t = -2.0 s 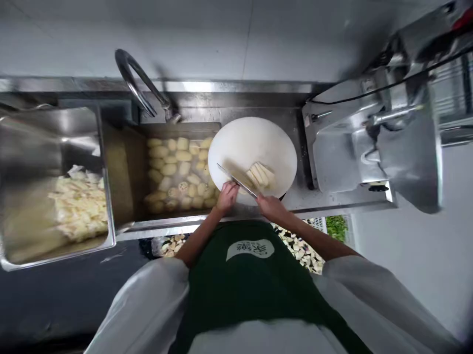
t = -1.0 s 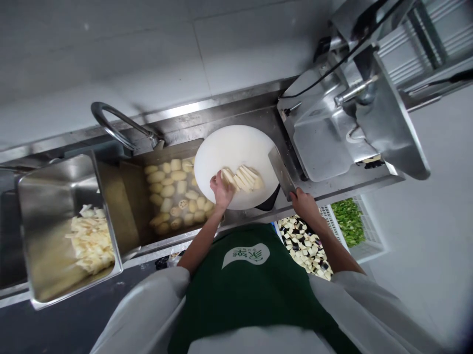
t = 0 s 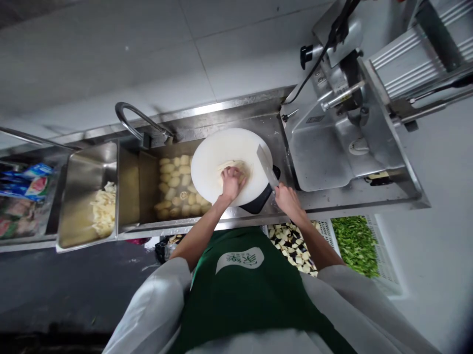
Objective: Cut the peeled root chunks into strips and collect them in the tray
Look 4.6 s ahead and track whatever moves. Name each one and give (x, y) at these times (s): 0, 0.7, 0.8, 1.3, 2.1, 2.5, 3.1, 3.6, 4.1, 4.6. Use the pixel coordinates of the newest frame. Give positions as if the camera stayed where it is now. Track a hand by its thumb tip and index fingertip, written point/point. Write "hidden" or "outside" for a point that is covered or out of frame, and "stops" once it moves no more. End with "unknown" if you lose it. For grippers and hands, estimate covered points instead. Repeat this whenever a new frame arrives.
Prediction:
steel cleaver with black handle: (268, 168) (265, 165) (257, 166) (247, 170) (227, 176) (225, 170) (259, 189) (228, 176) (176, 191) (70, 194)
bunch of lotus root strips: (234, 175) (234, 174) (233, 175) (231, 178) (229, 176) (229, 176) (236, 175) (229, 174) (170, 174) (77, 209)
left hand: (247, 178)/(244, 173) (236, 173)/(236, 171) (228, 171)/(227, 169) (214, 168)/(215, 164) (222, 176)/(217, 169) (217, 174)/(214, 167) (244, 186)/(237, 163) (236, 181)/(234, 165) (173, 175)/(164, 159) (71, 211)/(73, 209)
right hand: (276, 188)/(277, 190) (275, 185)/(276, 186) (269, 184)/(269, 184) (258, 190)/(259, 190) (243, 200)/(242, 194) (238, 186)/(239, 187) (251, 205)/(257, 212) (217, 195)/(219, 199) (168, 198)/(173, 198) (84, 205)/(86, 206)

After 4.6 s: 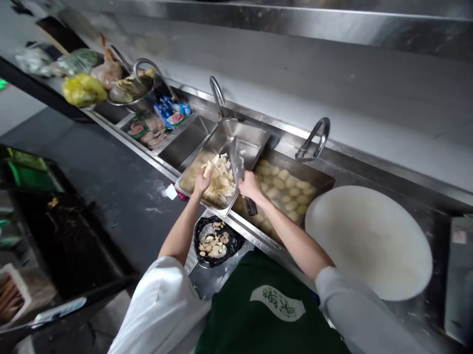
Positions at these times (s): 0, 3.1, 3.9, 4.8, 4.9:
steel cleaver with black handle: (236, 164) (364, 247) (366, 251) stops
left hand: (210, 168)/(207, 165) (278, 208)/(274, 202) (360, 249)/(360, 236) (362, 233)/(356, 229) (359, 236)/(354, 228)
right hand: (238, 180)/(238, 181) (359, 274)/(357, 270) (367, 285)/(364, 287) stops

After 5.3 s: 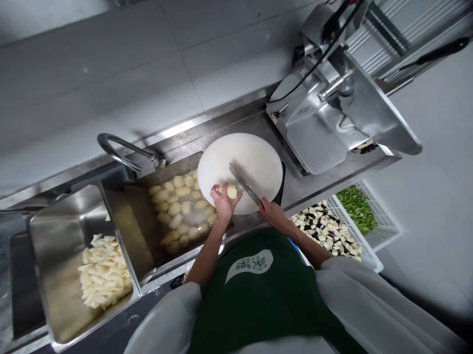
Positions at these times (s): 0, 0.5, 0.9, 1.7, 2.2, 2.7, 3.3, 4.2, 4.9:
steel cleaver with black handle: (245, 184) (237, 192) (234, 190) (205, 219) (190, 279) (137, 351) (236, 195) (234, 170) (253, 192)
left hand: (241, 195)/(230, 184) (236, 198)/(235, 194) (236, 197)/(235, 194) (241, 224)/(226, 201) (167, 318)/(155, 318) (188, 290)/(163, 276) (164, 308)/(162, 295) (211, 215)/(204, 206) (237, 191)/(237, 189)
right hand: (260, 205)/(262, 206) (264, 219)/(258, 210) (261, 215)/(256, 205) (245, 215)/(244, 215) (222, 251)/(221, 251) (186, 323)/(199, 306) (262, 222)/(274, 224) (255, 202)/(263, 206) (274, 212)/(278, 213)

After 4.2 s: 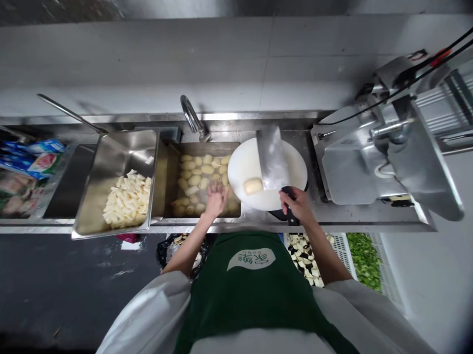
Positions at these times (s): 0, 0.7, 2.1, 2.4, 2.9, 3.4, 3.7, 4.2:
steel cleaver with black handle: (273, 158) (272, 192) (276, 185) (271, 185) (257, 178) (263, 178) (262, 179) (254, 172)
left hand: (232, 191)/(228, 182) (260, 184)/(259, 182) (260, 185)/(261, 184) (260, 186)/(262, 184) (260, 187)/(261, 185) (261, 188)/(257, 175) (255, 184)/(258, 183) (254, 184)/(256, 184)
right hand: (279, 191)/(283, 199) (284, 216)/(287, 220) (300, 208)/(304, 213) (297, 210)/(301, 215) (273, 196)/(277, 199) (278, 196)/(281, 200) (275, 202)/(279, 207) (262, 192)/(266, 196)

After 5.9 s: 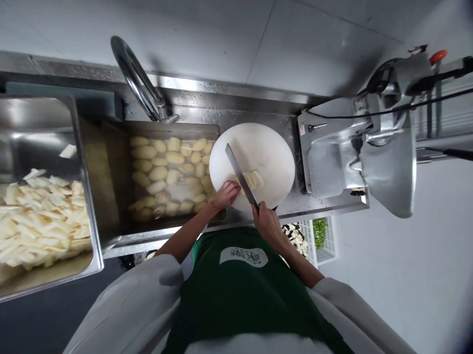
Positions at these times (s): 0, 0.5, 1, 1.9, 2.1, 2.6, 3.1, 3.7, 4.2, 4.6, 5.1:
steel cleaver with black handle: (240, 174) (233, 172) (291, 174) (261, 194) (263, 195) (262, 193) (269, 191) (268, 191) (267, 191) (270, 192) (271, 193)
peeled lotus root chunk: (248, 181) (250, 182) (260, 182) (251, 174) (253, 181) (249, 182) (254, 177) (272, 193) (273, 193) (272, 192) (269, 188)
left hand: (238, 192)/(242, 191) (237, 192)/(242, 190) (257, 193)/(257, 178) (249, 172)/(244, 168) (245, 163)/(243, 170) (246, 184)/(244, 175) (250, 173)/(246, 163) (261, 197)/(259, 188) (265, 198)/(261, 183) (263, 192)/(264, 192) (262, 192)/(263, 190)
right hand: (253, 206)/(256, 210) (245, 201)/(249, 204) (288, 209)/(286, 213) (272, 221)/(273, 225) (271, 222)/(273, 226) (270, 220)/(271, 224) (274, 218)/(274, 222) (279, 222)/(279, 224) (279, 221)/(280, 223) (284, 221)/(285, 224) (289, 225)/(291, 229)

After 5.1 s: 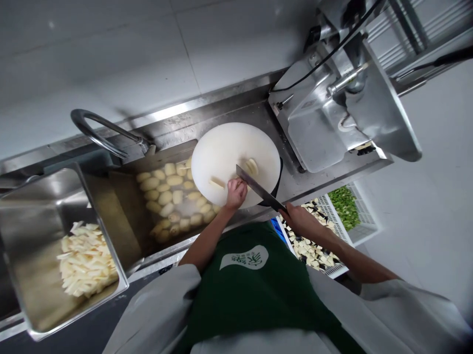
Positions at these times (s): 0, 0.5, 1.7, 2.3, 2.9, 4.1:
steel cleaver with black handle: (253, 184) (245, 178) (248, 167) (220, 163) (211, 169) (209, 186)
left hand: (246, 186)/(249, 184) (244, 187)/(246, 187) (223, 189)/(225, 188) (200, 184)/(201, 184) (219, 183)/(220, 182) (238, 153)/(244, 149)
right hand: (278, 210)/(284, 213) (263, 201)/(269, 203) (265, 194)/(269, 197) (242, 186)/(248, 186) (233, 183)/(239, 182) (233, 201)/(238, 199)

